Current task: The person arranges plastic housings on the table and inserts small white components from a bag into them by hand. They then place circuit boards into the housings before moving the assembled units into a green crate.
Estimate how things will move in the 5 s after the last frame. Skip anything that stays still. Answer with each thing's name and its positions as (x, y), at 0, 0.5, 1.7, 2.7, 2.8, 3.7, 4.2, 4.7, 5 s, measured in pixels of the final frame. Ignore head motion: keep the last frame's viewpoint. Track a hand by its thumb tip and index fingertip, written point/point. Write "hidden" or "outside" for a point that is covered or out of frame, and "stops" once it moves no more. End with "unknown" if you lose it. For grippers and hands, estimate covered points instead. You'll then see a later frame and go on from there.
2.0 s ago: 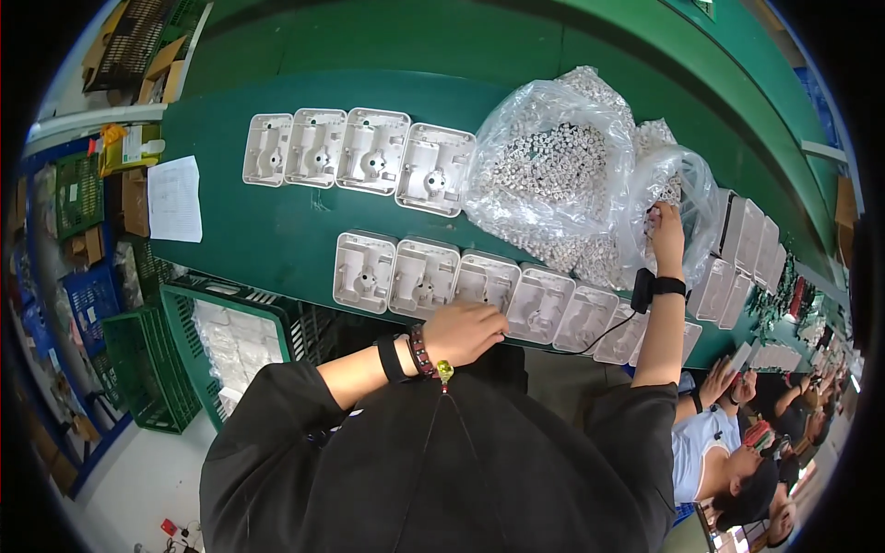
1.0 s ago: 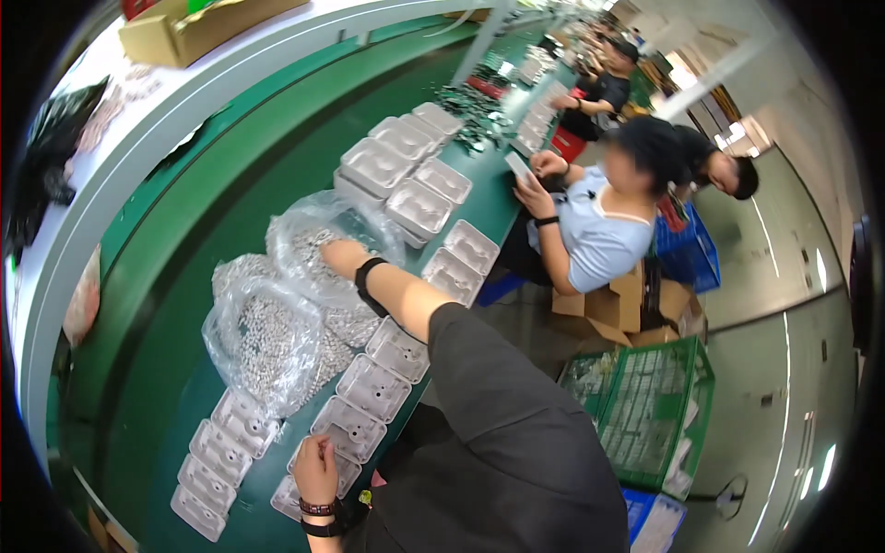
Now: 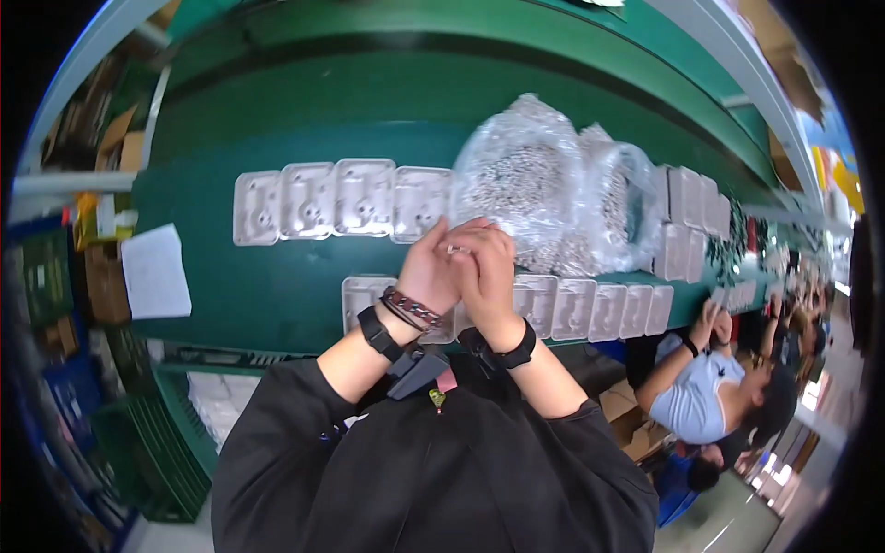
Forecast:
handful of small white components: (454, 250) (400, 243) (352, 204) (314, 218) (312, 216) (306, 217) (284, 216) (264, 216) (262, 222)
left hand: (445, 218)/(478, 225) (385, 208)/(412, 208) (351, 215)/(350, 211) (308, 210)/(317, 196) (304, 211)/(316, 194) (301, 210)/(312, 222) (297, 215)/(287, 213) (264, 213)/(268, 206) (250, 217)/(272, 217)
right hand: (465, 242)/(464, 232) (402, 233)/(404, 222) (369, 200)/(370, 197) (327, 209)/(313, 195) (318, 219)/(307, 203) (311, 216)/(309, 206) (313, 173)/(309, 173) (290, 192)/(272, 180) (268, 227)/(253, 211)

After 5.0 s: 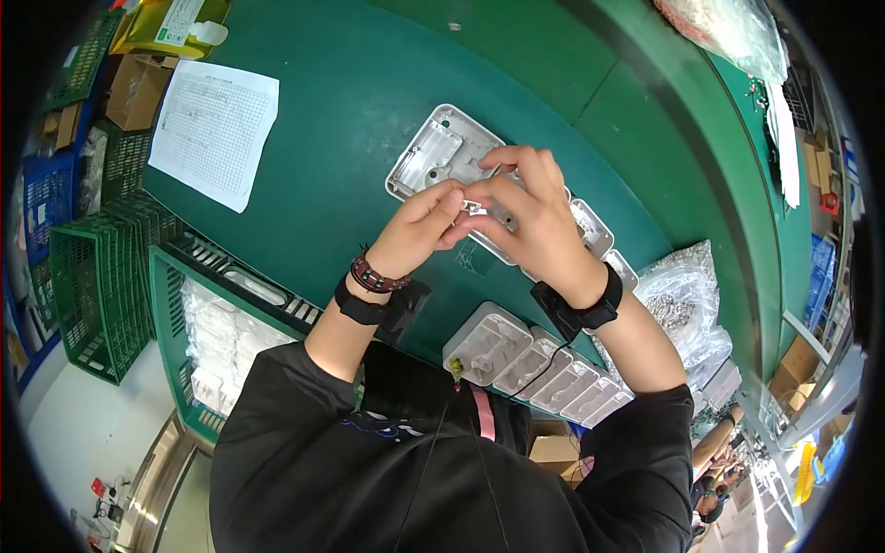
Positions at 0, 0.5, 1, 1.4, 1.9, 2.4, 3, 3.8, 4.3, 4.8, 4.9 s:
white plastic housing: (590, 397) (590, 397) (590, 397) (590, 397) (590, 397) (590, 394) (576, 381) (595, 389) (596, 392) (599, 402) (604, 409)
white plastic housing: hidden hidden hidden hidden (636, 431) (636, 431) (612, 406) (652, 411) (677, 400) (691, 412) (691, 412)
white plastic housing: hidden hidden hidden hidden (649, 438) (649, 438) (637, 422) (667, 421) (679, 414) (693, 414) (693, 414)
handful of small white components: (472, 209) (453, 195) (394, 180) (346, 170) hidden hidden hidden hidden hidden hidden hidden
left hand: (458, 188)/(480, 206) (442, 166)/(458, 190) (416, 151)/(409, 135) (370, 171)/(371, 156) (568, 430)/(595, 408) (577, 400)/(581, 385) (574, 375)/(574, 364) (589, 386)/(591, 377) (590, 390)/(592, 380) (596, 396)/(599, 385) (602, 394)/(607, 384)
right hand: (476, 221)/(474, 191) (475, 199)/(477, 192) (459, 128)/(462, 126) (553, 147)/(533, 121) (594, 413)/(583, 409) (668, 428)/(669, 428) (619, 415)/(627, 415) (651, 414)/(653, 413) (672, 402)/(673, 402) (682, 415)/(685, 415) (680, 436)/(681, 435)

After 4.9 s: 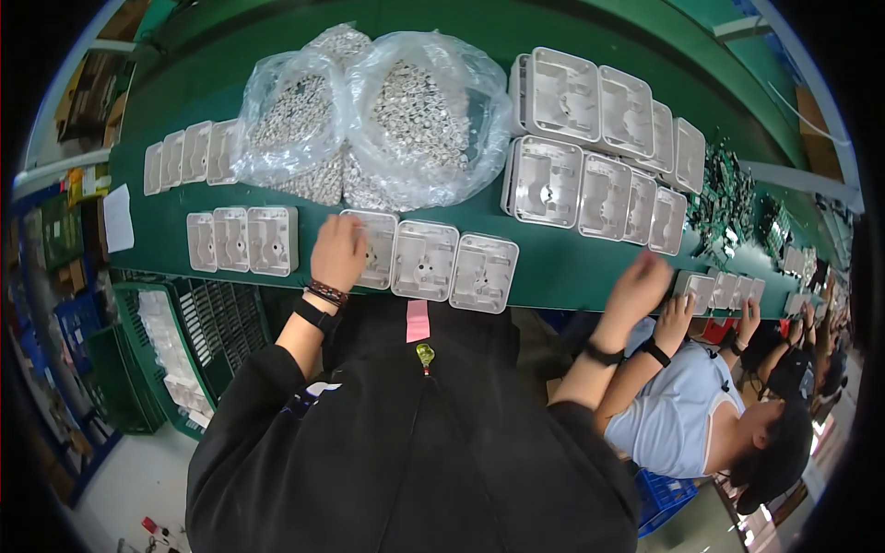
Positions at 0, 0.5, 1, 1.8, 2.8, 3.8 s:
white plastic housing: (202, 241) (202, 241) (202, 241) (202, 241) (216, 238) (251, 238)
white plastic housing: (231, 239) (231, 239) (231, 239) (231, 239) (248, 234) (280, 240)
white plastic housing: (271, 239) (271, 239) (271, 239) (271, 239) (298, 234) (332, 242)
white plastic housing: (368, 249) (371, 245) (468, 265) (485, 274) (492, 271) (382, 251)
white plastic housing: (425, 260) (429, 257) (523, 276) (635, 201) (651, 209) (651, 209)
white plastic housing: (484, 272) (490, 268) (575, 286) (679, 218) stops
left hand: (371, 237)/(358, 220) (352, 232)/(341, 219) (447, 254)/(433, 241) (465, 262)/(453, 250) (207, 221)/(195, 219) (243, 222)/(231, 226)
right hand: (643, 255)/(646, 253) (448, 266)/(467, 264) (541, 274)/(554, 273) (654, 202)/(658, 202) (498, 273)/(534, 250) (394, 257)/(422, 216)

